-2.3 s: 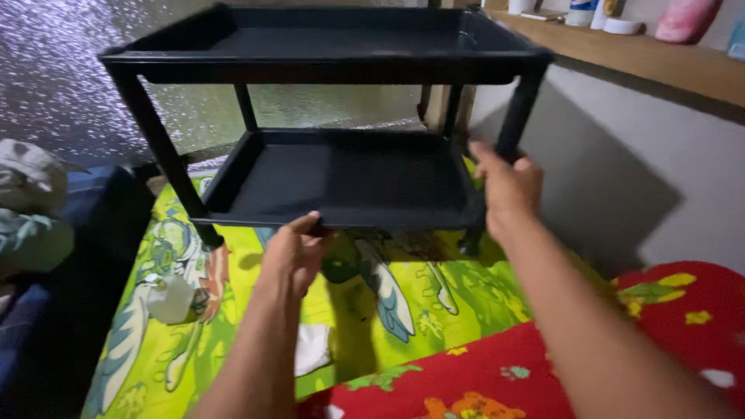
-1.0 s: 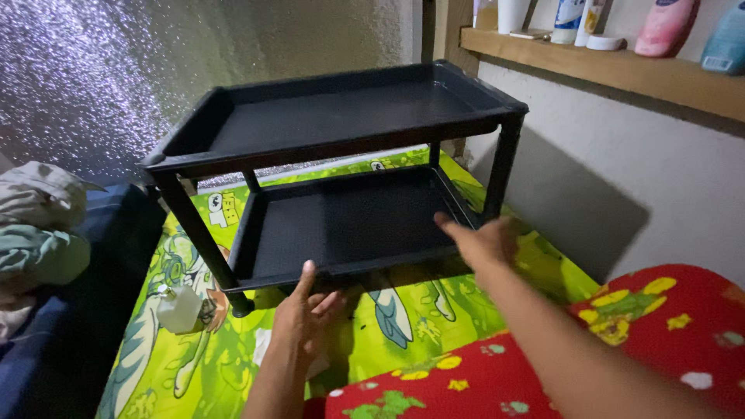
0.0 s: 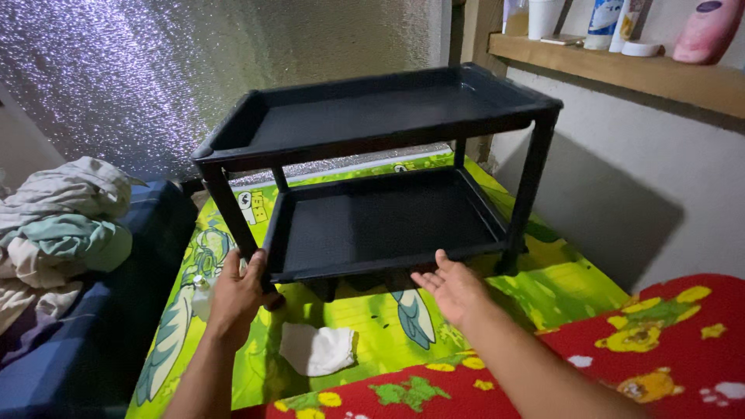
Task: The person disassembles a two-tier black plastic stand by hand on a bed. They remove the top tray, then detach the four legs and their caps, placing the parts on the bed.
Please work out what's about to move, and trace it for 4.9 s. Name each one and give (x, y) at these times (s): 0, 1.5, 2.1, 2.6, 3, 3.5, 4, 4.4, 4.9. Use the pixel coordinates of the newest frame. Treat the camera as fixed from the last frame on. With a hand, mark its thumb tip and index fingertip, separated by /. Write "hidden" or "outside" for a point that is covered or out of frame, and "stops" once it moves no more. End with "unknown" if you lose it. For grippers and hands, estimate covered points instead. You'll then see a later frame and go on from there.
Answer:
black plastic tray: (372, 114) (398, 108) (398, 108) (399, 102) (398, 100) (401, 102) (396, 95) (400, 97) (408, 100)
black plastic stand base with legs: (382, 223) (397, 215) stops
black plastic foot cap: (508, 264) (522, 239) stops
left hand: (261, 253)/(262, 256) (285, 254)/(279, 249) (261, 170)/(252, 161) (261, 157)/(261, 153) (255, 145)/(270, 164) (255, 125)/(274, 146) (261, 129)/(269, 151) (253, 126)/(278, 146) (251, 126)/(279, 153)
right hand: (440, 252)/(438, 259) (456, 218)/(472, 231) (312, 162)/(297, 178) (319, 132)/(301, 151) (324, 116)/(300, 145) (323, 125)/(316, 128) (323, 127)/(315, 129) (321, 123)/(315, 128) (322, 121)/(322, 131)

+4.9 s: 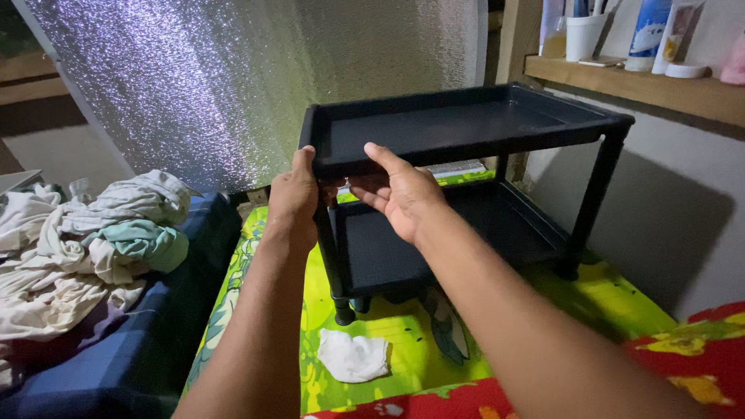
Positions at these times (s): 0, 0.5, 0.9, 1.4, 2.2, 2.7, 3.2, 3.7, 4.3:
black plastic tray: (452, 128) (443, 130) (438, 129) (435, 130) (438, 128) (434, 120) (435, 127) (435, 124) (439, 100)
left hand: (307, 147)/(329, 172) (302, 145)/(327, 173) (308, 148)/(320, 179) (306, 148)/(318, 180) (305, 152)/(316, 172) (305, 133)/(316, 148) (309, 148)/(317, 162) (310, 146)/(321, 157) (301, 140)/(307, 150)
right hand: (372, 145)/(370, 153) (491, 121)/(472, 158) (631, 119)/(667, 134) (610, 124)/(596, 131) (606, 104)/(596, 103) (601, 104)/(595, 116) (594, 108)/(588, 105) (597, 102)/(593, 105) (617, 90)/(619, 81)

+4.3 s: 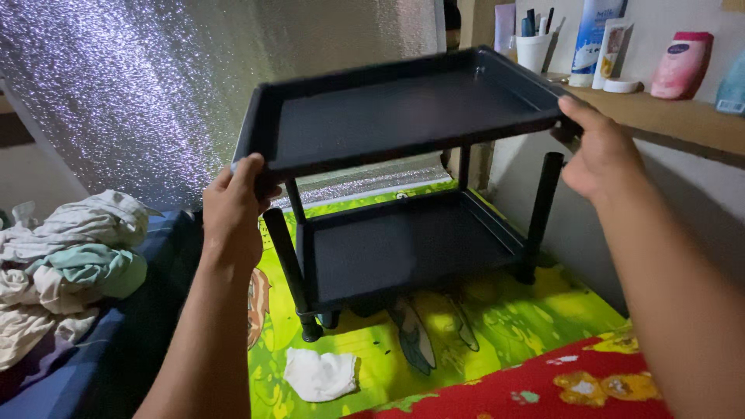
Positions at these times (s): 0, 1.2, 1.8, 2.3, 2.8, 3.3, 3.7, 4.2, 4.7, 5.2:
black plastic tray: (398, 113) (390, 140) (379, 119) (354, 104) (344, 96) (323, 74) (315, 69) (318, 81) (325, 102) (327, 132)
left hand: (256, 159)/(264, 169) (231, 226)/(231, 193) (231, 208)/(226, 167) (224, 170)/(227, 172) (218, 156)/(223, 170) (213, 129)/(221, 141) (211, 108)/(214, 114) (227, 123)/(234, 122) (240, 138)/(242, 141) (254, 185)/(256, 188)
right hand: (564, 100)/(566, 90) (573, 146)/(545, 156) (547, 133)/(526, 145) (514, 119)/(502, 134) (489, 110)/(482, 121) (452, 75)/(458, 72) (440, 95)/(445, 93) (428, 121)/(442, 102) (426, 136)/(440, 119) (422, 166)/(432, 149)

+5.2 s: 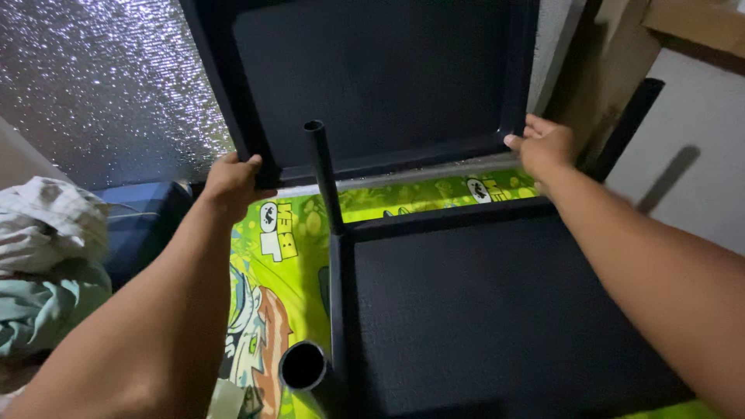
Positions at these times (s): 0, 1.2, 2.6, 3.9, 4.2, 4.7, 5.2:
black plastic tray: (372, 81) (370, 132) (397, 163) stops
black plastic stand base with legs: (489, 312) (489, 312) (489, 312) (493, 326) (492, 330) (491, 319) (481, 309)
black plastic foot cap: hidden hidden hidden hidden hidden (677, 367) (670, 381)
left hand: (256, 155)/(261, 157) (275, 199)/(265, 202) (317, 216)/(321, 223) (264, 387)/(310, 356) (349, 406)/(322, 373) (344, 384)/(341, 383) (314, 349)/(310, 348)
right hand: (507, 142)/(524, 114) (485, 165)/(513, 146) (487, 184)/(494, 166) (649, 339)/(655, 369) (623, 347)/(610, 356) (597, 349)/(578, 335) (586, 362)/(569, 351)

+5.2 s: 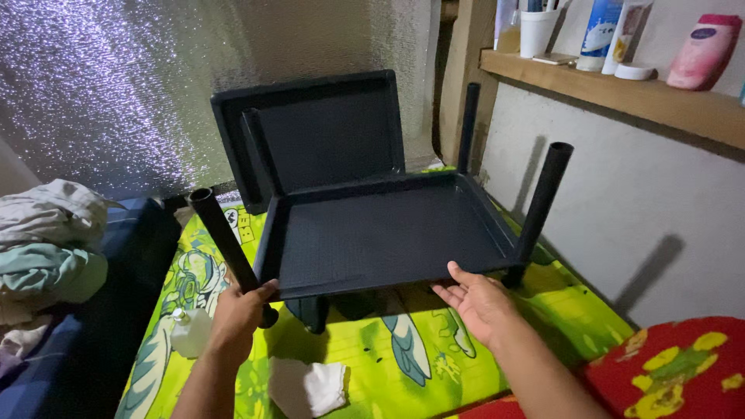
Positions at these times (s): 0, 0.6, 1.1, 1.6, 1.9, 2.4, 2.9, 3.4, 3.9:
black plastic stand base with legs: (382, 235) (381, 247) (380, 223) (381, 215) (384, 211) (389, 192) (382, 198) (377, 204) (379, 198)
black plastic foot cap: (512, 279) (510, 292) (518, 254) hidden hidden hidden hidden (541, 132) (531, 123)
black plastic foot cap: hidden hidden hidden hidden hidden (488, 232) (488, 255) stops
left hand: (274, 282)/(272, 287) (277, 293)/(277, 298) (263, 238)/(265, 248) (257, 218)/(261, 233) (256, 212)/(262, 227) (234, 157)/(247, 174) (216, 138)/(232, 164) (224, 148)/(216, 147) (326, 154)/(286, 113)
right hand: (451, 264)/(451, 270) (449, 277)/(450, 281) (469, 232)/(468, 248) (509, 201)/(525, 201) (509, 190)/(510, 190) (538, 117)/(545, 135) (534, 125)/(540, 121) (516, 134)/(538, 132) (513, 122)/(525, 131)

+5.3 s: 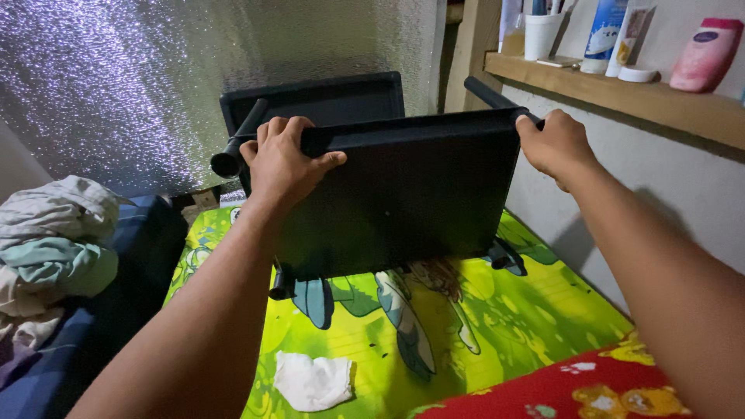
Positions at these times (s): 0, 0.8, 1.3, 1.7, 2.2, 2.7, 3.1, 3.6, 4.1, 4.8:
black plastic foot cap: (539, 125) (542, 136) (499, 236) (461, 264) (410, 302) stops
left hand: (343, 162)/(308, 128) (342, 160)/(309, 128) (340, 158)/(304, 121) (340, 157)/(305, 121) (338, 161)/(303, 121) (347, 159)/(297, 123) (353, 159)/(301, 120) (424, 174)/(383, 107) (424, 172)/(395, 108) (419, 163)/(389, 101)
right hand: (521, 118)/(538, 138) (526, 140)/(541, 132) (495, 217)/(489, 223) (433, 287)/(446, 281) (437, 292)/(451, 301) (495, 245)/(507, 267) (482, 261)/(492, 259) (481, 258)/(501, 262) (480, 259)/(504, 264) (492, 241)/(489, 252)

